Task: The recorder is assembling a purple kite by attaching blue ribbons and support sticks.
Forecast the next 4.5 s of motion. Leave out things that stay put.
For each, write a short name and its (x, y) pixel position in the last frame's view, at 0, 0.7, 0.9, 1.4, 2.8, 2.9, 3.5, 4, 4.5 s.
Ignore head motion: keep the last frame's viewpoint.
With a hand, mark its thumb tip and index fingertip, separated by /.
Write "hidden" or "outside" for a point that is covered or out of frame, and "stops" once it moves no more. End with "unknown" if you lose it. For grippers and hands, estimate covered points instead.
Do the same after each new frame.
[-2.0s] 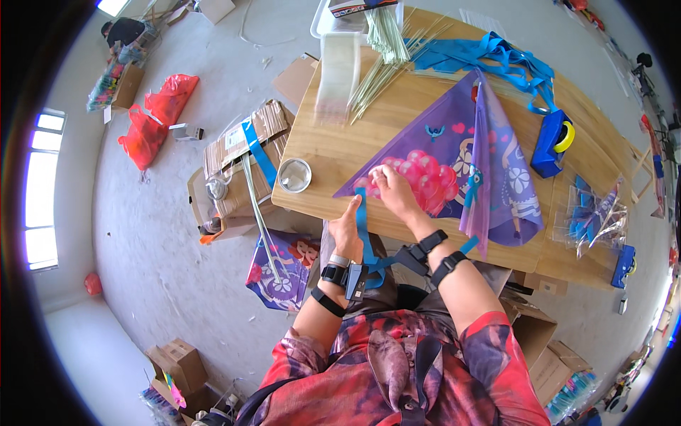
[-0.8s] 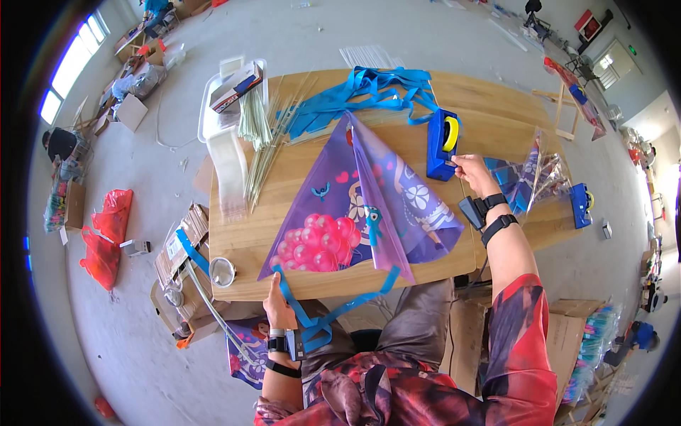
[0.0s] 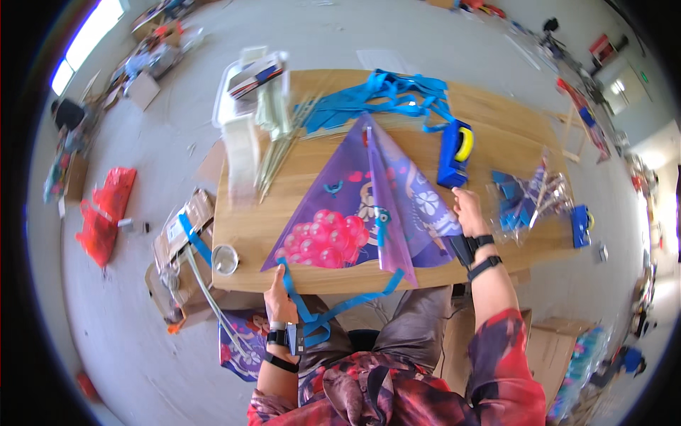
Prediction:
purple princess kite: (364, 208) (364, 208) (364, 208) (364, 208) (364, 208) (364, 208) (358, 198) (366, 194) (367, 191)
narrow blue ribbon: (298, 301) (302, 291) (302, 293) (303, 292) (300, 297) (300, 297) (295, 293) (277, 296) (289, 293)
left hand: (280, 263)/(283, 276) (289, 262)/(282, 265) (290, 262)/(282, 266) (291, 263)/(282, 264) (280, 284)/(276, 283) (272, 293)/(258, 292) (252, 226)/(251, 223) (250, 213)/(253, 206) (343, 260)/(335, 239)
right hand: (452, 187)/(452, 192) (299, 238)/(293, 251) (297, 242)/(290, 254) (297, 245)/(291, 253) (317, 236)/(321, 230) (362, 242)/(368, 230) (440, 230)/(443, 229) (456, 210)/(456, 199) (374, 282)/(371, 266)

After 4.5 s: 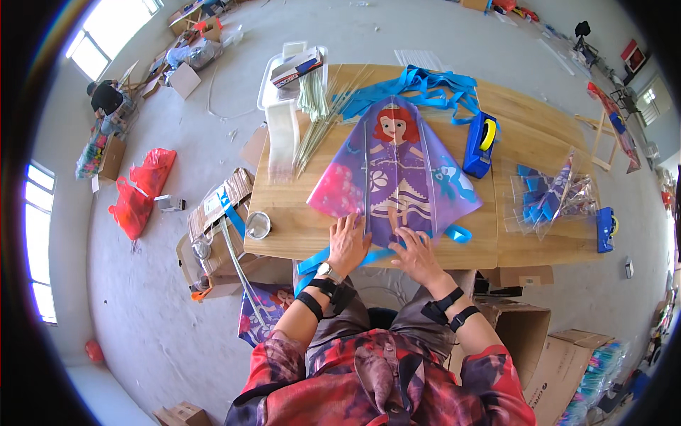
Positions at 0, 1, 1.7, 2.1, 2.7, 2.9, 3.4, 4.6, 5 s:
left hand: (369, 237)/(363, 216) (276, 243)/(267, 232) (267, 262)/(259, 267) (277, 255)/(275, 255) (266, 258)/(271, 258) (265, 258)/(269, 259) stops
right hand: (396, 261)/(394, 245) (437, 247)/(432, 217) (390, 230)/(390, 211) (397, 228)/(399, 209) stops

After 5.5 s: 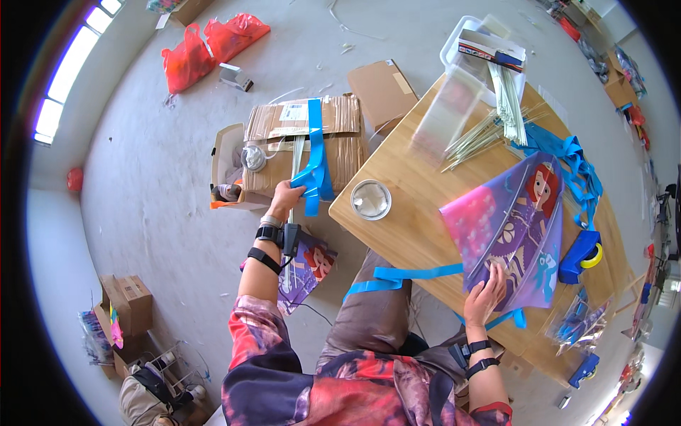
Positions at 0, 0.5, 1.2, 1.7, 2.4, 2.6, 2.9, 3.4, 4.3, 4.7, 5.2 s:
wide blue ribbon strips: (313, 165) (305, 141) (401, 0) (418, 279) (459, 274) (440, 280) (449, 316) (466, 316) (486, 322) (495, 323) (509, 319)
left hand: (307, 185)/(305, 188) (296, 143)/(295, 146) outside (419, 350)/(445, 326) (485, 328)/(505, 310) (464, 350)/(488, 319) (468, 366)/(481, 354) (471, 342)/(468, 325) (482, 327)/(461, 326) (503, 353)/(510, 290) (477, 369)/(493, 332)
right hand: (483, 281)/(494, 265) (480, 281)/(492, 264) (480, 279)/(496, 264) (527, 280)/(452, 224) (476, 370)/(425, 348) (469, 394)/(482, 381) (482, 388)/(494, 355) (502, 321)/(477, 330) (516, 333)/(493, 317) (537, 332)/(517, 308) (552, 326)/(542, 292)

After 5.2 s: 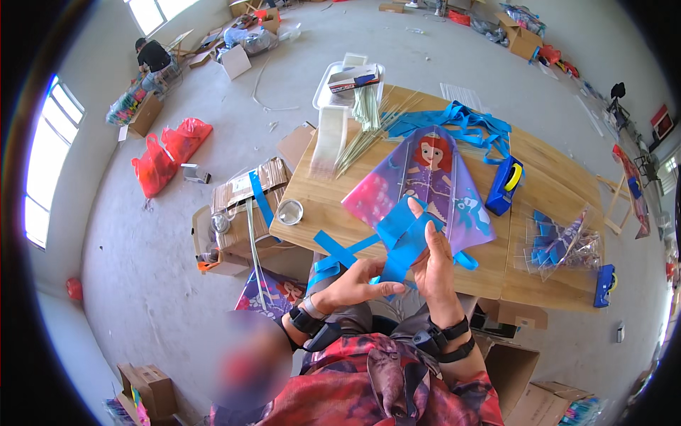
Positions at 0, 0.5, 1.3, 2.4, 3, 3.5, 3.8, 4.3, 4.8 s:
wide blue ribbon strips: (401, 240) (394, 241) (381, 266) (408, 275) (405, 284) (405, 272) (410, 277) (417, 284) (416, 287)
left hand: (399, 294)/(405, 262) (385, 253)/(360, 198) (315, 326)/(317, 332) (397, 256)/(410, 279) (414, 255)/(418, 256) (412, 265)/(410, 268) (415, 268)/(412, 274) (409, 283)/(402, 294) (419, 268)/(404, 277)
right hand: (433, 222)/(412, 205) (425, 226)/(404, 208) (445, 219)/(430, 207) (402, 286)/(387, 295) (399, 310)/(384, 321) (439, 269)/(441, 262) (423, 262)/(426, 258) stops

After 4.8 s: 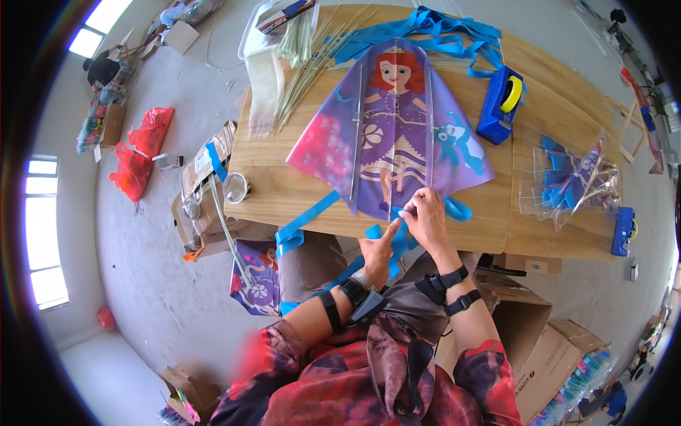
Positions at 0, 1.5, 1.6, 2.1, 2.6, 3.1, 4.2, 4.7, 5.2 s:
right hand: (402, 213)/(409, 211) (403, 215)/(411, 202) (403, 215)/(411, 202) (402, 214)/(411, 201) (414, 198)/(413, 201) (477, 158)/(476, 155) (507, 125)/(507, 127) (496, 146)/(498, 151) (439, 184)/(422, 196)

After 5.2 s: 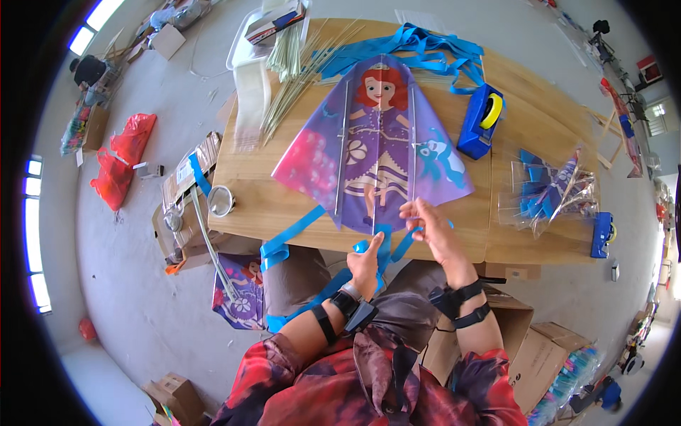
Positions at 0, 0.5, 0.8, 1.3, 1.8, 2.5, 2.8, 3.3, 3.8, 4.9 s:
wide blue ribbon strips: (383, 253) (383, 254) (382, 254) (382, 256) (385, 252) (378, 253) (365, 257) (370, 249) (368, 249) (372, 246)
left hand: (380, 233)/(373, 250) (379, 234)/(371, 252) (379, 234)/(371, 253) (380, 233)/(370, 254) (383, 233)/(376, 253) (361, 254)/(353, 261) (374, 252)/(368, 254) (365, 248)/(367, 253) (357, 248)/(357, 260) (362, 236)/(359, 242)
right hand: (421, 198)/(404, 210) (400, 218)/(386, 227) (398, 220)/(385, 225) (397, 221)/(384, 225) (390, 219)/(402, 200) (392, 206)/(401, 208) (359, 236)/(370, 237) (367, 224)/(372, 222) (370, 223)/(376, 221) (394, 220)/(394, 215)

